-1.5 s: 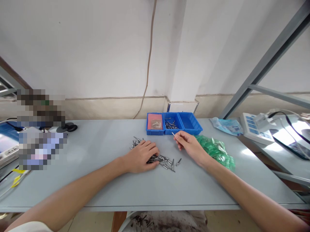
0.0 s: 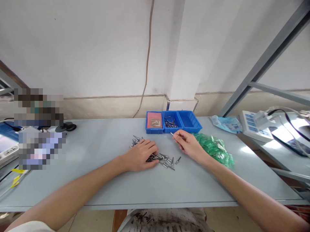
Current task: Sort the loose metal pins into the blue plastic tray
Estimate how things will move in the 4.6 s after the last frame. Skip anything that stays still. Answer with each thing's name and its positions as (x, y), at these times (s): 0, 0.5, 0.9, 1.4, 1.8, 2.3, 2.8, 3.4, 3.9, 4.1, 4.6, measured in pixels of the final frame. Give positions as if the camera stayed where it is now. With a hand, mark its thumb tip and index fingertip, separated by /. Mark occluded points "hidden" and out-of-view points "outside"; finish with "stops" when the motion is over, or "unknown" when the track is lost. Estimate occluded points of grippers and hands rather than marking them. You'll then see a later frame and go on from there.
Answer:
silver metal pin: (172, 135) (173, 133) (173, 133) (173, 133) (174, 131) (173, 132) (173, 130) (173, 132) (174, 131) (174, 128) (176, 128)
left hand: (158, 161)/(155, 156) (159, 161)/(161, 154) (158, 161)/(159, 155) stops
right hand: (173, 135)/(175, 140) (174, 134)/(174, 138) (174, 134)/(174, 137) (174, 134)/(174, 138) (175, 133)/(174, 135) (175, 135)/(175, 134) stops

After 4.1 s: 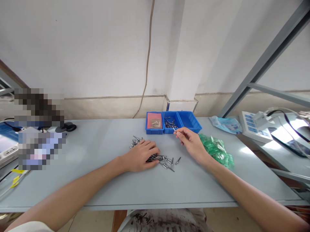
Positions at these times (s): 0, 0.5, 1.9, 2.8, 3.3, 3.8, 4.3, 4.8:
right hand: (177, 132)/(175, 135) (177, 132)/(176, 134) (177, 130)/(179, 137) (170, 139)/(172, 140) (165, 159)/(169, 155) (166, 154)/(169, 155) (168, 153)/(170, 155) (168, 151)/(171, 154)

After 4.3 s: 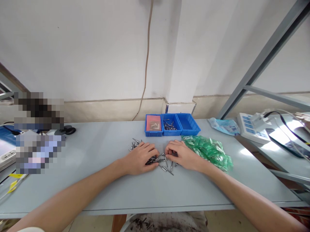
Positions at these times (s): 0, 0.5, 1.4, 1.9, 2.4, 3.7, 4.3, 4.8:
silver metal pin: (165, 155) (166, 154) (171, 138) (172, 139) (169, 141) (173, 132) (170, 137) (172, 132)
right hand: (167, 155)/(169, 157) (168, 153)/(170, 156) (172, 139)/(172, 141) (173, 137)/(176, 139) (171, 139)/(175, 141) (175, 134)/(173, 137) (173, 138)/(173, 139) (174, 134)/(173, 138)

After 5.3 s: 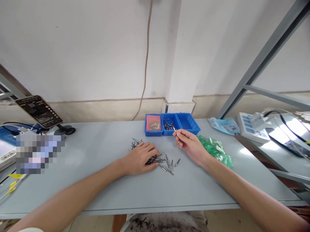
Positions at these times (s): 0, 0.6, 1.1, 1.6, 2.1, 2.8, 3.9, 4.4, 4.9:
silver metal pin: (174, 130) (170, 136) (174, 130) (176, 130) hidden hidden hidden hidden hidden
silver metal pin: hidden hidden hidden hidden hidden (163, 156) (163, 153) (165, 146) (164, 153)
right hand: (176, 132)/(175, 136) (172, 138)/(173, 138) (176, 132)/(176, 137) (178, 130)/(180, 136) (179, 129)/(176, 130) (165, 155)/(165, 156) (169, 150)/(170, 152) (171, 145)/(171, 149) (168, 152)/(166, 156)

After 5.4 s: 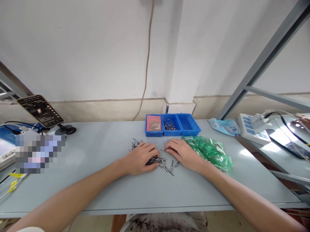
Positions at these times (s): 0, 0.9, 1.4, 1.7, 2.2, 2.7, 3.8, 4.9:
silver metal pin: (163, 150) (162, 145) (164, 144) (164, 143) (165, 144) (166, 143) (176, 131) (174, 131)
right hand: (168, 149)/(168, 152) (167, 144)/(166, 147) (168, 143)/(167, 146) (169, 143)/(166, 145) (171, 143)/(168, 146) (172, 142)/(169, 145) (176, 133)/(177, 135) (176, 132)/(175, 138)

